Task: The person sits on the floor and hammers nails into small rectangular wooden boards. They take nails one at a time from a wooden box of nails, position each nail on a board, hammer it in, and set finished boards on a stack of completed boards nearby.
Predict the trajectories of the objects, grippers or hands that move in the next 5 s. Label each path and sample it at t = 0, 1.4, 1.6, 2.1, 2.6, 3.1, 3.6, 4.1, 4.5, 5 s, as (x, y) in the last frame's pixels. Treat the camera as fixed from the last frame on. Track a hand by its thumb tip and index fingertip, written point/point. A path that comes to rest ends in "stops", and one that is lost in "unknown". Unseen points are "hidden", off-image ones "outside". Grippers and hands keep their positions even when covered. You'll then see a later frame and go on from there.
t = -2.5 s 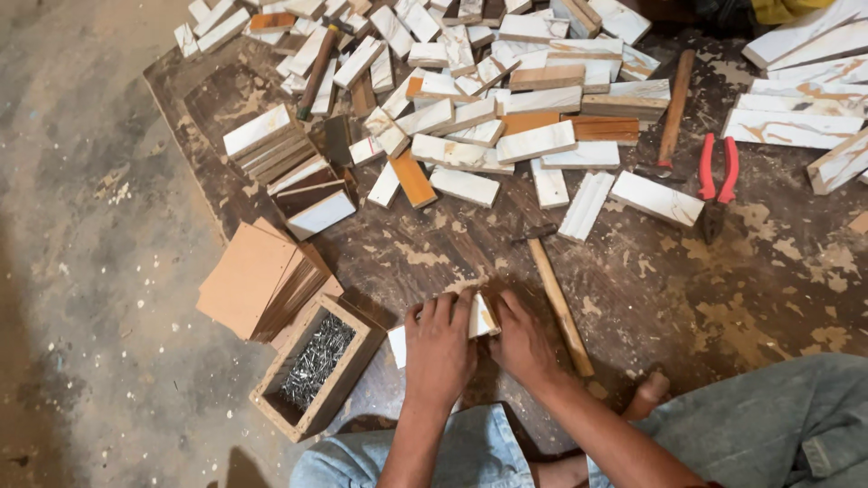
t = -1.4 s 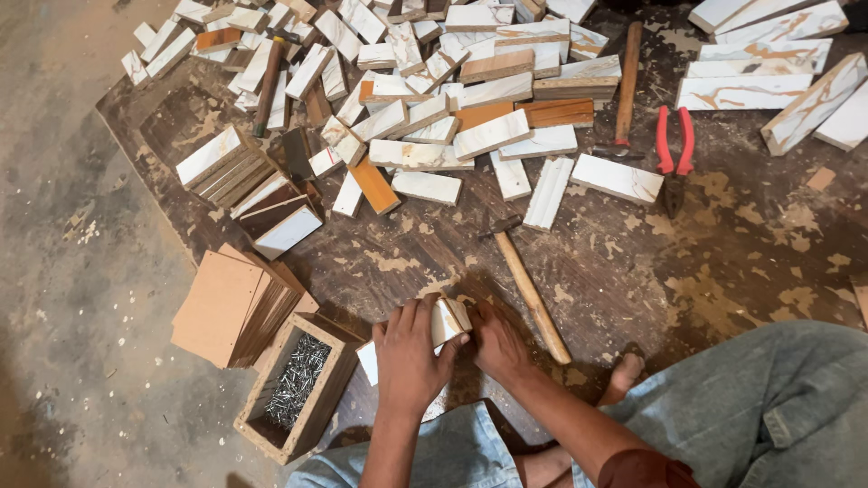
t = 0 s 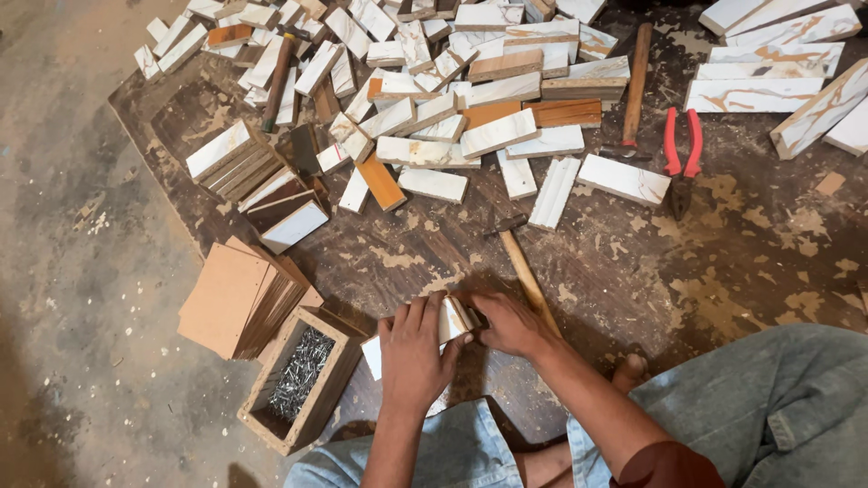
hammer with light wooden handle: (526, 278) (577, 359) (584, 357) (591, 362) (559, 349) (551, 344) (577, 336) (559, 341) stops
wooden box with white marbled sides and tan panel: (418, 336) (439, 324) (430, 327) (431, 329) (432, 330) (435, 329) (430, 326) (424, 335) (424, 338) (436, 331)
left hand: (469, 334)/(435, 288) (397, 338)/(395, 325) (462, 319)/(459, 297) (463, 311)/(460, 300) (472, 313)/(455, 288) (475, 312)/(452, 278) (474, 322)/(442, 280) (479, 329)/(438, 288) (478, 333)/(438, 288) (490, 325)/(453, 287)
right hand: (473, 335)/(453, 297) (580, 356)/(558, 341) (580, 354)/(572, 359) (595, 359)/(568, 343) (603, 394)/(593, 339) (597, 401)/(581, 339) (602, 373)/(596, 325) (581, 384)/(579, 345) (580, 390)/(574, 345) (615, 415)/(592, 362)

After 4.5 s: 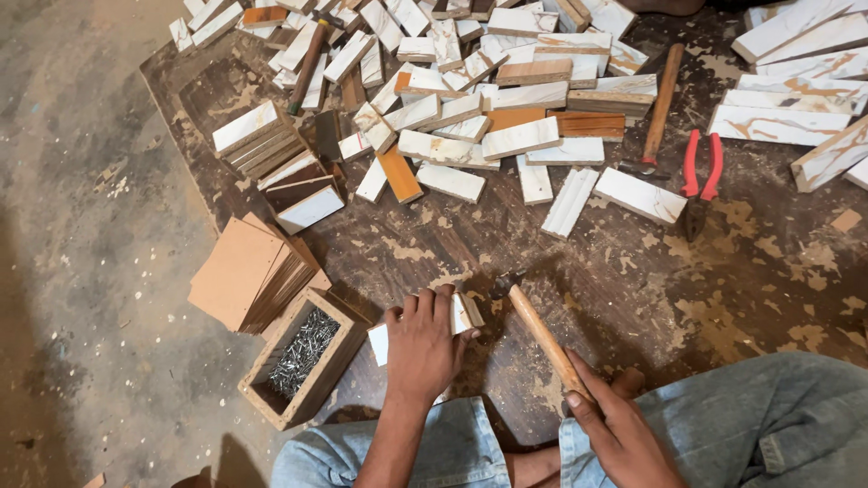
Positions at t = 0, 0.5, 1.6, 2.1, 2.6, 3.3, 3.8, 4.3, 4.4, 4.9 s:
hammer with light wooden handle: (553, 352) (556, 351) (572, 294) (558, 341) (558, 341) (616, 288) (599, 330) (526, 342) (518, 343) (513, 348)
wooden box with white marbled sides and tan panel: (425, 329) (437, 324) (437, 320) (483, 300) (485, 291) stops
left hand: (478, 330)/(444, 282) (491, 324)/(458, 283) (490, 323)/(460, 285) (450, 349)/(429, 308) (343, 331)/(343, 334) (372, 337)/(367, 320) (429, 317)/(429, 303) (437, 317)/(414, 288) stops
right hand: (572, 397)/(571, 352) (604, 425)/(587, 371) (586, 342)/(590, 283) (493, 322)/(482, 262) (501, 297)/(494, 247) (622, 314)/(615, 316) (628, 380)/(607, 371) (556, 389)/(553, 340) (551, 389)/(540, 328) (559, 401)/(537, 347)

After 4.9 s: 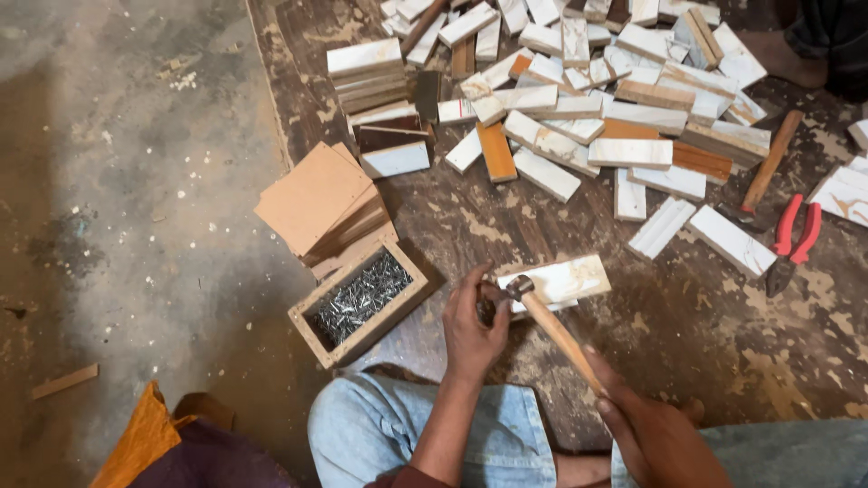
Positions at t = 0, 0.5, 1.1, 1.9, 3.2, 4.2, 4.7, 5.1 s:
hammer with light wooden handle: (570, 350) (585, 323) (532, 251) (523, 265) (574, 352) (671, 308) (634, 317) (633, 318)
wooden box with white marbled sides and tan panel: (553, 286) (554, 285) (573, 280) (563, 285) (560, 282) (503, 250) stops
left hand: (502, 302)/(488, 263) (510, 298)/(497, 262) (549, 307)/(508, 259) (536, 319)/(516, 269) (520, 310)/(507, 268) (513, 297)/(520, 260) (389, 285)/(375, 273) (366, 295)/(364, 292)
right hand: (606, 413)/(597, 355) (590, 376)/(605, 338) (546, 308)/(552, 276) (544, 317)/(537, 272) (612, 432)/(605, 377) (671, 355)/(680, 305) (633, 358)/(642, 314) (629, 360)/(637, 313)

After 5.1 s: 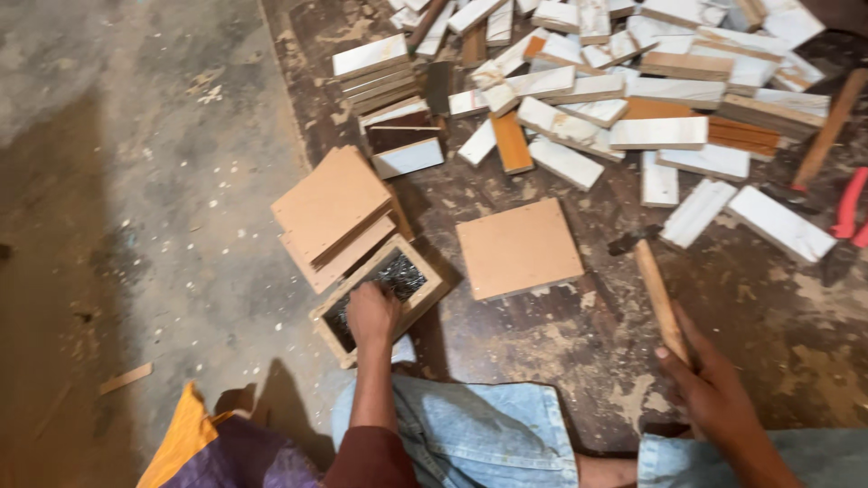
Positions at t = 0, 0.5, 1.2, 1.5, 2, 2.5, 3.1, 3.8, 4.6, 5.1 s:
hammer with light wooden handle: (663, 312) (655, 309) (637, 313) (635, 313) (613, 319) (591, 321) (602, 318) (600, 317) (591, 325) (558, 334)
left hand: (388, 293)/(387, 290) (392, 283)/(391, 281) (529, 284)/(539, 276) (543, 278)/(553, 270) (545, 278)/(544, 257) (549, 283)/(541, 251) (537, 283)/(533, 281) (511, 266)/(507, 256) (491, 286)/(500, 278) (499, 290)/(492, 260)
right hand: (658, 357)/(669, 306) (656, 356)/(668, 311) (628, 361)/(647, 314) (628, 372)/(646, 319) (616, 373)/(621, 377) (606, 367)/(619, 363) (611, 373)/(620, 376) (611, 356)/(618, 361) (601, 357)/(609, 367) (586, 368)/(587, 361)

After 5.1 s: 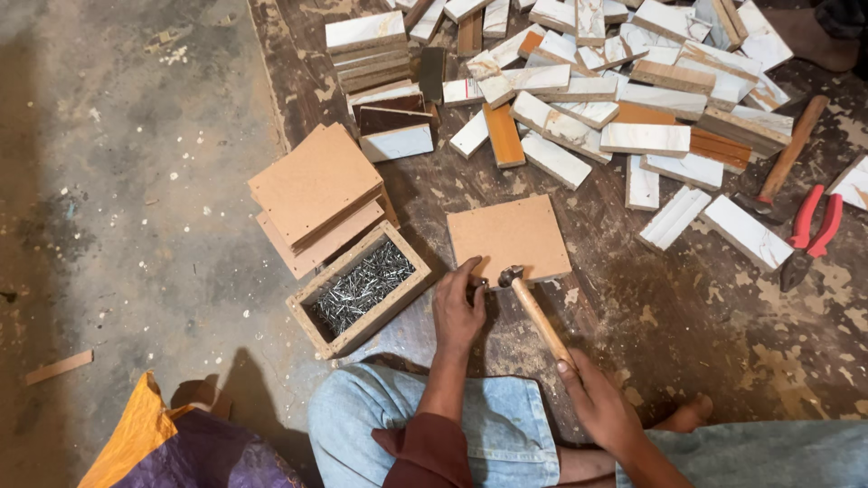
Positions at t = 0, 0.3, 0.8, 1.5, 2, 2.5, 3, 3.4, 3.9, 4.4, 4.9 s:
hammer with light wooden handle: (545, 329) (530, 331) (538, 335) (545, 307) (597, 250) (597, 250) (609, 330) (575, 345) (604, 281) (618, 283) (618, 283)
wooden box with white marbled sides and tan panel: (509, 243) (509, 243) (509, 243) (512, 242) (512, 244) (517, 254) (519, 254) (522, 250) (510, 254) (729, 348) outside
left hand: (482, 284)/(478, 254) (481, 288)/(476, 253) (477, 290)/(467, 267) (476, 292)/(470, 266) (461, 303)/(464, 266) (509, 310)/(515, 273) (509, 303)/(506, 276) (509, 302)/(510, 274) (498, 304)/(500, 278) (686, 457)/(725, 453) (528, 365)/(531, 347)
right hand: (565, 364)/(564, 357) (553, 366)/(558, 357) (555, 365)/(560, 349) (563, 345)/(559, 349) (559, 295)/(565, 254) (570, 292)/(596, 255) (645, 358)/(641, 347) (617, 372)/(632, 344) (597, 315)/(603, 280) (812, 431)/(804, 402) outside

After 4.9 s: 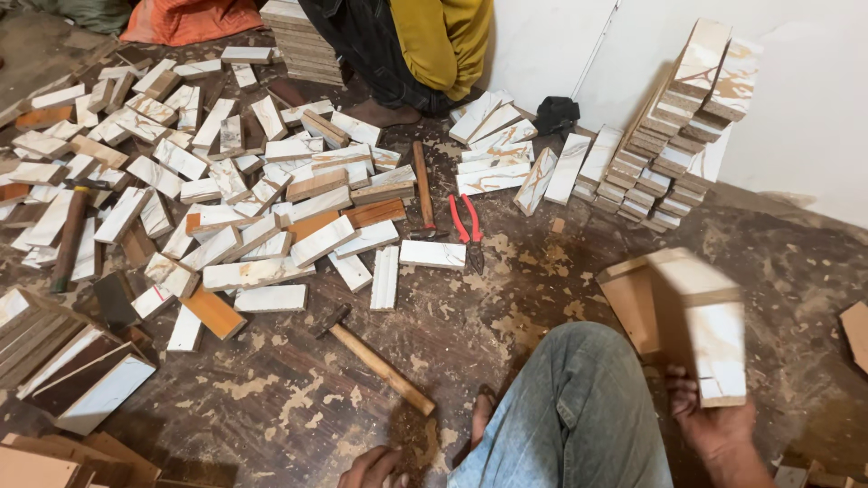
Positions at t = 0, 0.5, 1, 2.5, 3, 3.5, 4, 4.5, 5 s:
wooden box with white marbled sides and tan panel: (701, 329) (747, 354) (703, 340) (692, 322) hidden hidden hidden hidden hidden
pair of laminated wooden strips: (100, 389) (100, 389) (100, 389) (100, 389) (100, 389) (100, 389) (94, 398) (260, 375) (348, 415)
left hand: (412, 462)/(404, 442) (424, 464)/(419, 443) (475, 462)/(471, 444) (436, 470)/(430, 448) outside outside (220, 485)/(221, 483) (220, 482)/(216, 477) (358, 447)/(325, 413)
right hand: (717, 356)/(676, 337) (682, 348)/(649, 335) (681, 381)/(694, 382) (645, 356)/(704, 328) (437, 360)/(440, 320) (342, 337)/(348, 316) (159, 381)/(108, 338) (306, 372)/(304, 336) (379, 405)/(362, 388)

